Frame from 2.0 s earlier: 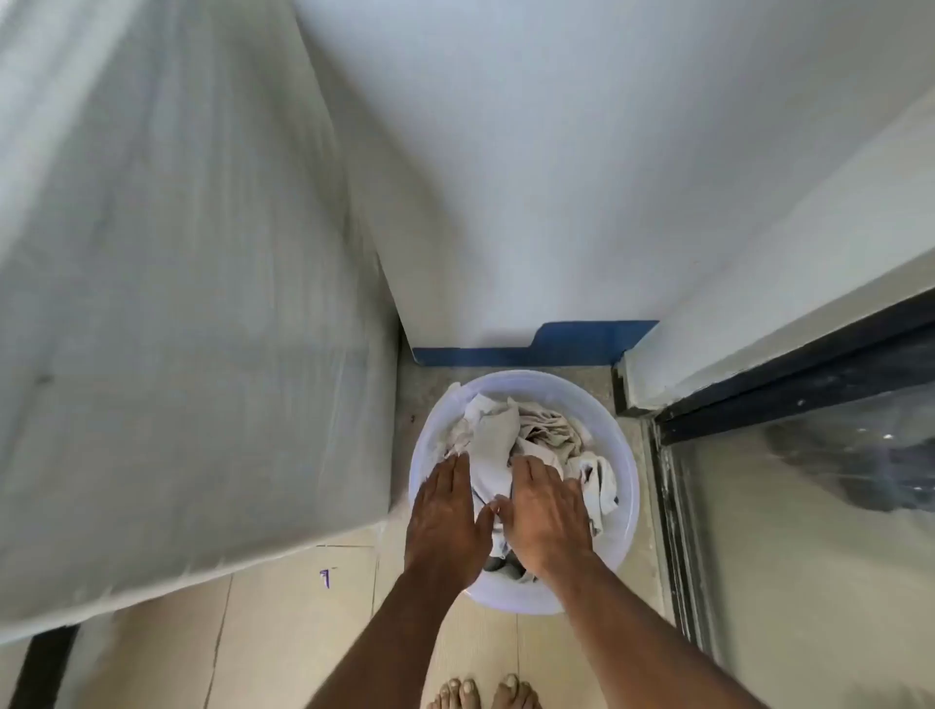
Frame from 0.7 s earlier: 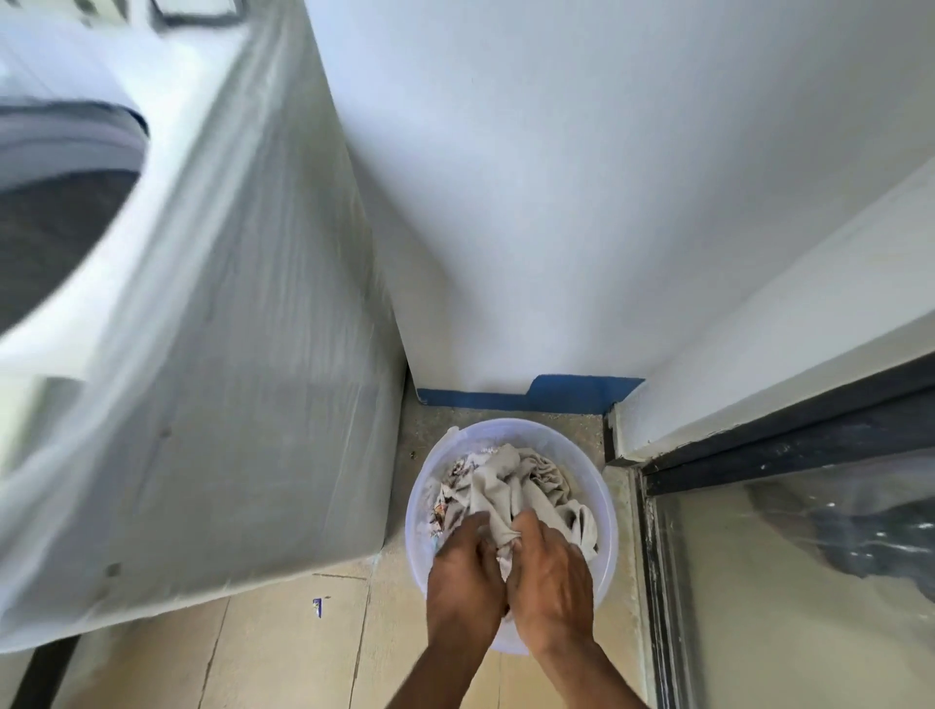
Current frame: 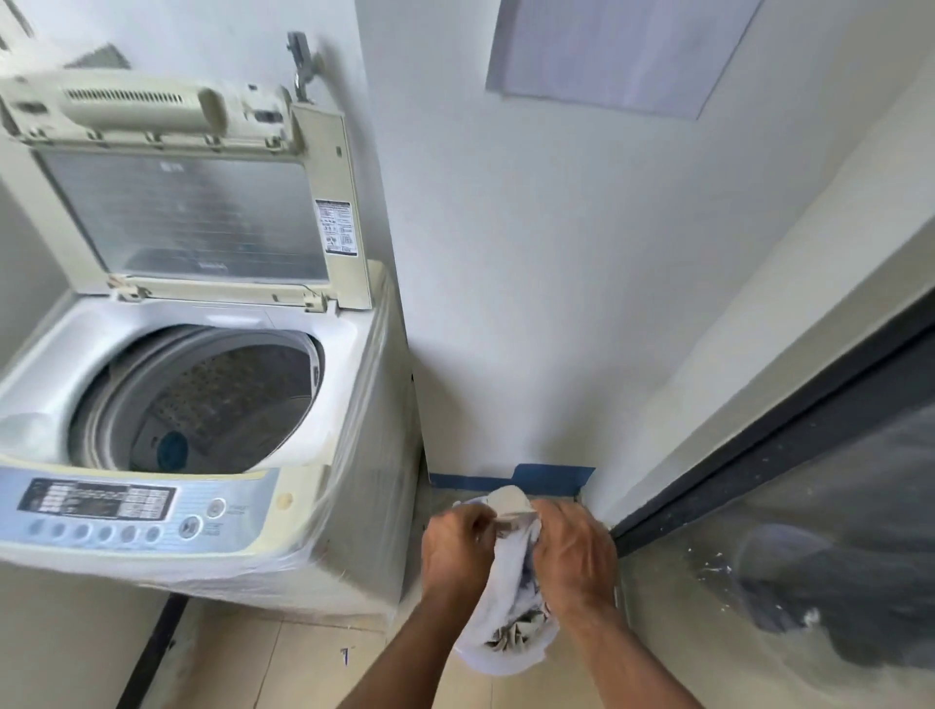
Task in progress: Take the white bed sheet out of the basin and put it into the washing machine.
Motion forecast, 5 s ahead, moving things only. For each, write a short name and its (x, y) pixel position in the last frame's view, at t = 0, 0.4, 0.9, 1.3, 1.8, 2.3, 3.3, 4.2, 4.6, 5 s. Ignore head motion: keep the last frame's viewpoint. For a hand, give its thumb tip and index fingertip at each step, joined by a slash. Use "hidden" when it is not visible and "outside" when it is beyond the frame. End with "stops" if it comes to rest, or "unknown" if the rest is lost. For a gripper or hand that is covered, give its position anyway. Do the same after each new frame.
white bed sheet: (507, 563) (507, 578) (525, 562) (546, 530) (538, 542) (518, 446) (467, 390) (455, 420) (492, 542) (524, 476)
left hand: (487, 529)/(494, 532) (496, 481)/(507, 477) (528, 381)/(511, 372) (571, 364)/(576, 349) (624, 379)/(584, 356) (481, 331)/(495, 321) (575, 130)/outside (368, 141)/outside (609, 96)/outside (592, 384)/(517, 136)
right hand: (544, 556)/(537, 521) (559, 507)/(552, 490) (646, 301)/(621, 270) (782, 77)/(729, 42) (718, 99)/(648, 46) (923, 220)/(925, 145) (547, 115)/(535, 64) (561, 255)/(725, 263) (488, 299)/(552, 260) (671, 120)/(737, 111)

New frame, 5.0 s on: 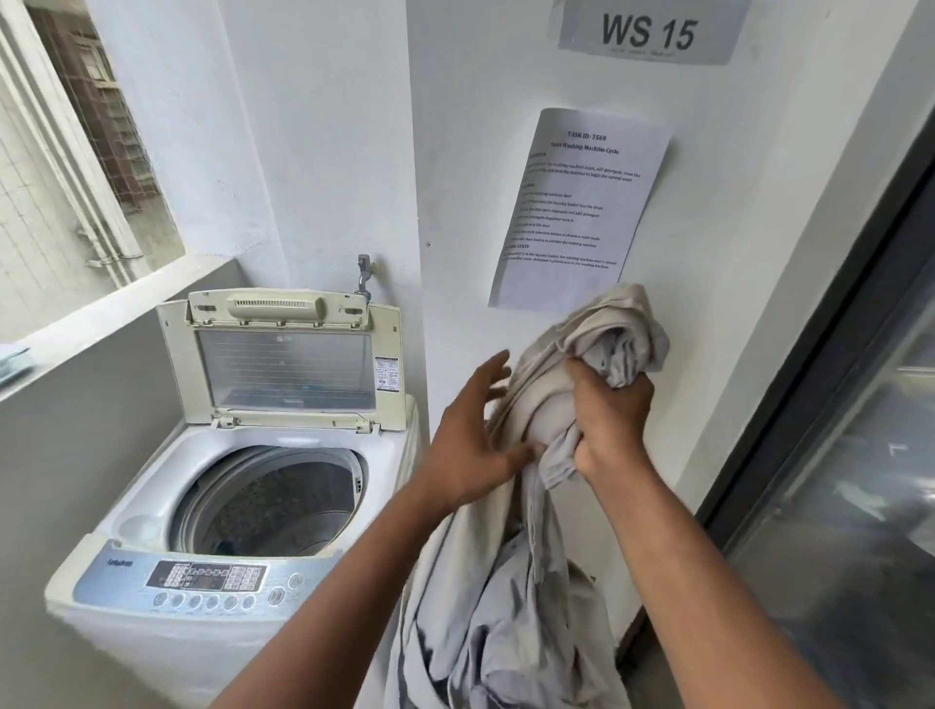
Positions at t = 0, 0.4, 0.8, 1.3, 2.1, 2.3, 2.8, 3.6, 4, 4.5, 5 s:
white bed sheet: (519, 504) (526, 463) (514, 468) (497, 501) (527, 433) (530, 431) (483, 456) (480, 437) (492, 408) (491, 393) (478, 382)
left hand: (541, 449)/(506, 356) (500, 413)/(510, 369) (477, 356)/(496, 304) (543, 337)/(551, 271) (531, 465)/(464, 372) (485, 429)/(481, 408) (452, 360)/(456, 321) (566, 369)/(544, 286) (519, 437)/(416, 321) (481, 420)/(430, 334) (457, 403)/(444, 325)
right hand: (559, 353)/(585, 346) (585, 311)/(578, 314) (585, 343)/(619, 382) (494, 406)/(596, 318) (574, 324)/(582, 321) (591, 333)/(588, 314) (563, 403)/(639, 354) (522, 385)/(549, 357) (545, 348)/(572, 329) (539, 344)/(521, 346) (514, 414)/(571, 282)

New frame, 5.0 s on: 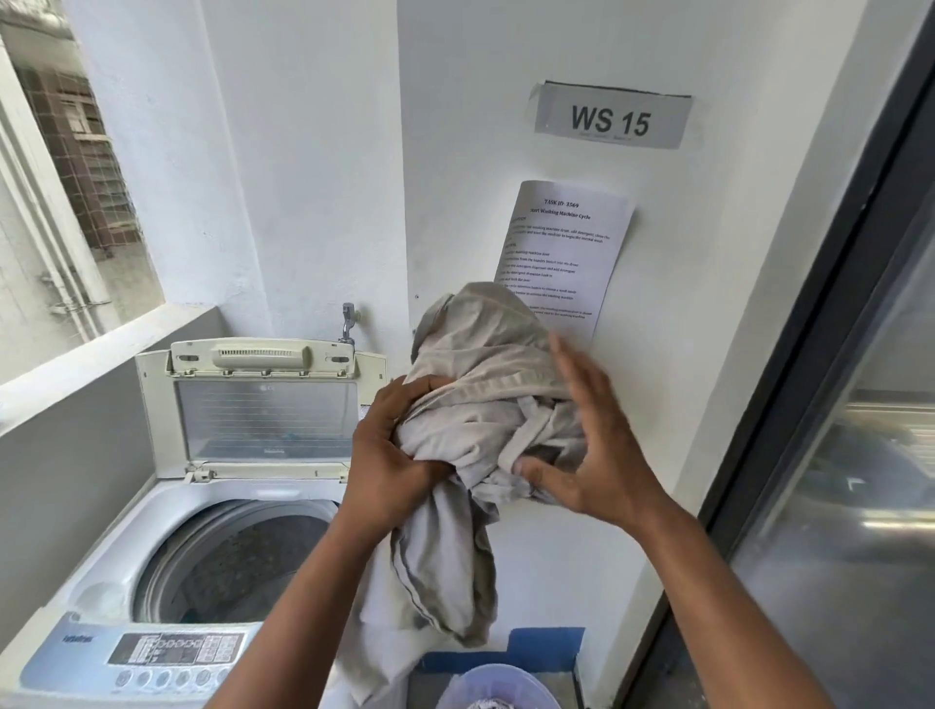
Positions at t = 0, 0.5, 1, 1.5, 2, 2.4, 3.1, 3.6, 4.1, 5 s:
white bed sheet: (475, 431) (481, 431) (483, 429) (451, 420) (305, 441) (205, 455) (238, 539) (267, 594) (271, 616) (210, 598)
left hand: (453, 451)/(441, 378) (487, 439)/(470, 359) (480, 465)/(406, 385) (419, 454)/(398, 436) (272, 474)/(236, 411) (166, 479)/(172, 418) (203, 544)/(212, 531) (245, 584)/(250, 566) (255, 600)/(250, 584) (200, 530)/(215, 520)
right hand: (511, 462)/(558, 337) (473, 454)/(538, 360) (537, 398)/(555, 383) (493, 417)/(499, 407) (415, 406)/(386, 408) (282, 435)/(304, 443) (270, 520)/(308, 532) (295, 562)/(317, 578) (290, 591)/(317, 588) (224, 532)/(264, 508)

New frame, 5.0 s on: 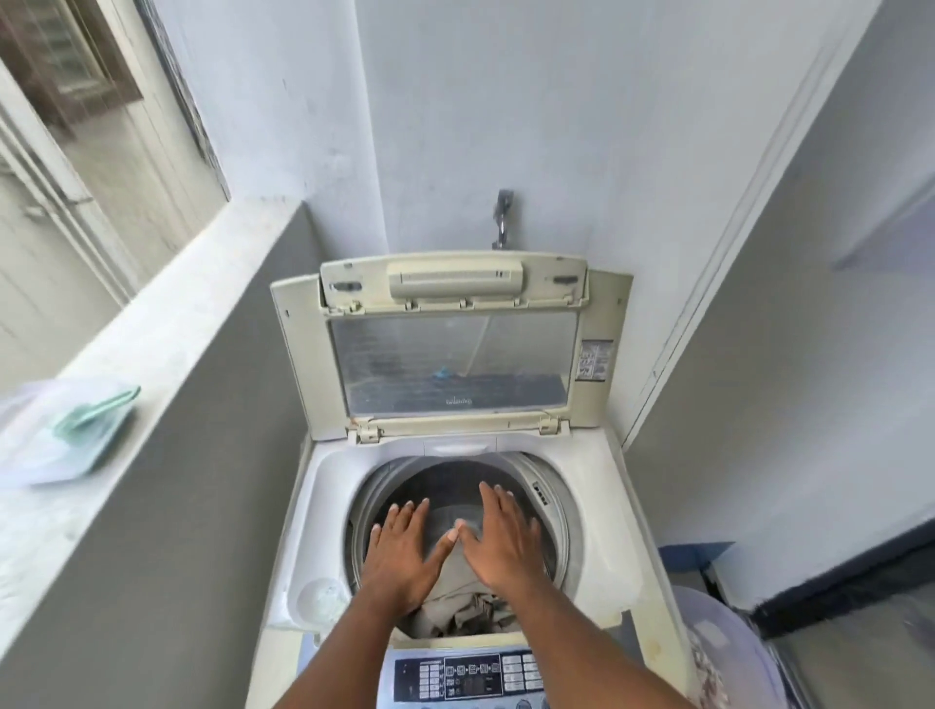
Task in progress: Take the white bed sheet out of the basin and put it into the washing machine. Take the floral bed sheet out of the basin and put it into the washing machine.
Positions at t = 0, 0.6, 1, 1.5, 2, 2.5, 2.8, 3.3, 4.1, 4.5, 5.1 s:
floral bed sheet: (709, 680) (709, 680) (709, 680) (709, 680) (709, 680) (709, 680) (709, 680) (709, 680) (745, 636) (906, 699) outside
left hand: (454, 530)/(422, 495) (456, 479)/(422, 419) (553, 470)/(509, 401) (755, 510)/(714, 445) (884, 560)/(811, 499) (793, 616)/(737, 572) (734, 649)/(694, 617) (685, 708)/(673, 682) (782, 695)/(750, 654) (866, 629)/(866, 635) outside
right hand: (460, 519)/(485, 479) (481, 459)/(509, 404) (603, 446)/(635, 402) (813, 513)/(850, 478) (921, 558)/(927, 521) (799, 635)/(795, 603) (735, 677)/(736, 654) outside/(678, 702) (804, 679)/(792, 657) (909, 638)/(902, 628) outside

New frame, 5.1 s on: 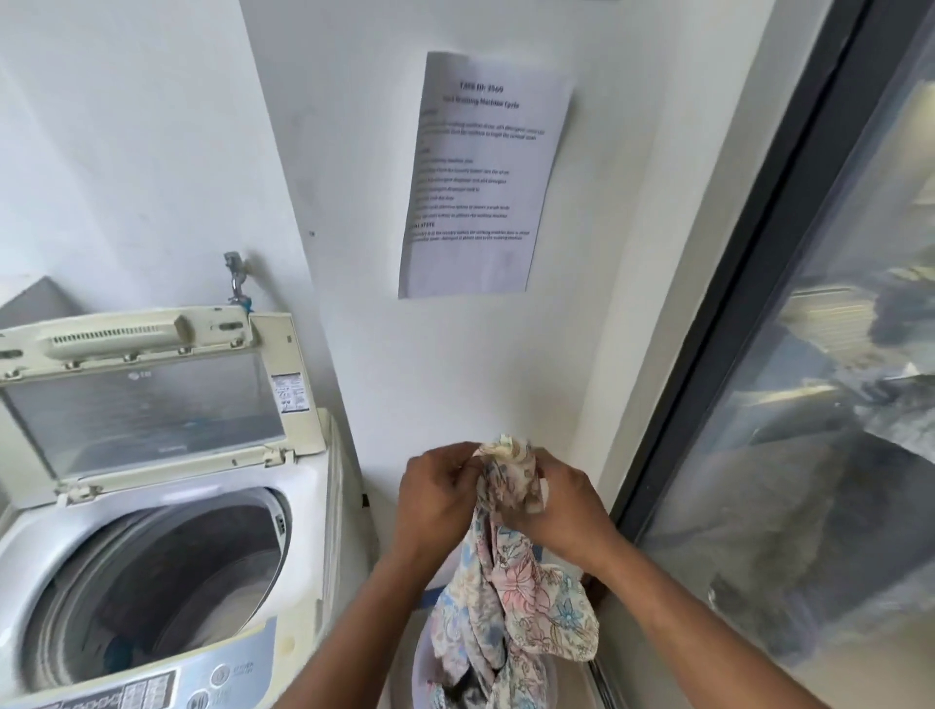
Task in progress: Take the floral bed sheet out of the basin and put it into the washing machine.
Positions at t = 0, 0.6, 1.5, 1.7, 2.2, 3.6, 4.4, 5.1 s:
floral bed sheet: (504, 585) (517, 510) (501, 511) (490, 500) (487, 458) (487, 409) (500, 378) (475, 426)
left hand: (475, 458)/(499, 459) (464, 354)/(447, 401) (474, 335)/(446, 385) (454, 323)/(446, 367) (552, 459)/(491, 370) (534, 231)/(531, 214) (476, 371)/(476, 331) (531, 275)/(535, 187)
right hand: (493, 519)/(507, 469) (591, 384)/(579, 390) (493, 432)/(514, 433) (493, 428)/(518, 435) (493, 305)/(471, 305) (508, 257)/(529, 189) (559, 238)/(590, 216) (452, 358)/(497, 313)

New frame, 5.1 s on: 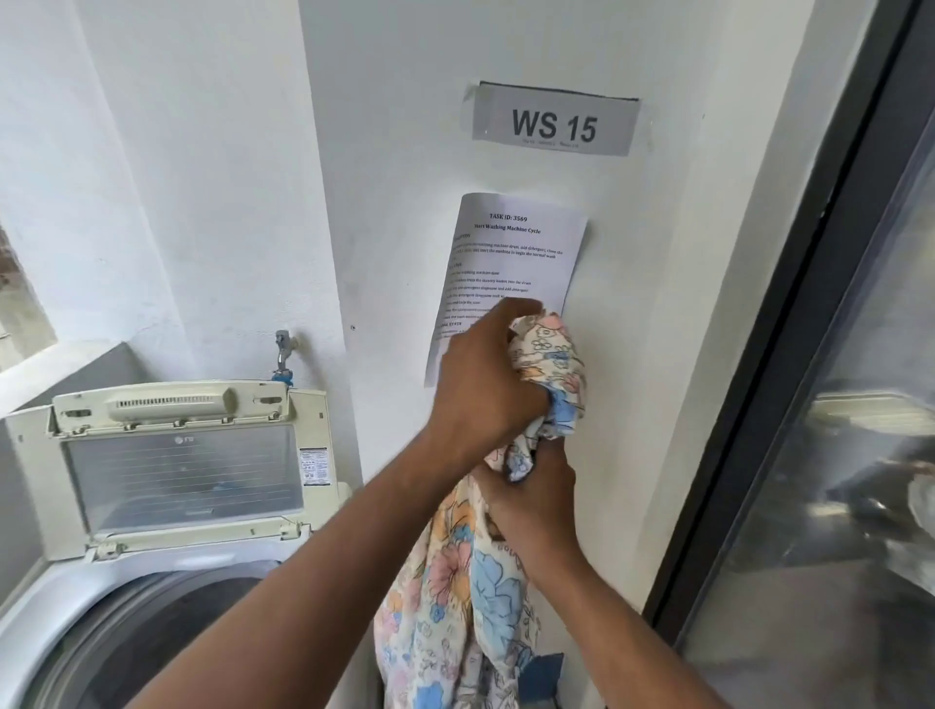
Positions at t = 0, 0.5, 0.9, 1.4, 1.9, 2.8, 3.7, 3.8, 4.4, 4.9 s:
floral bed sheet: (482, 526) (500, 484) (496, 493) (453, 504) (457, 515) (487, 443) (471, 473) (478, 467) (497, 445) (485, 459)
left hand: (538, 390)/(544, 313) (502, 520)/(455, 418) (437, 467)/(452, 430) (436, 373)/(447, 336) (521, 379)/(546, 330) (461, 506)/(445, 466) (465, 380)/(457, 346) (480, 390)/(481, 339) (449, 513)/(424, 476) (427, 455)/(435, 441)
right hand: (463, 458)/(508, 416) (535, 346)/(514, 353) (554, 369)/(509, 381) (509, 466)/(580, 427) (481, 452)/(492, 409) (548, 353)/(548, 355) (429, 484)/(562, 380) (439, 466)/(569, 394) (545, 418)/(576, 416) (527, 469)/(511, 475)

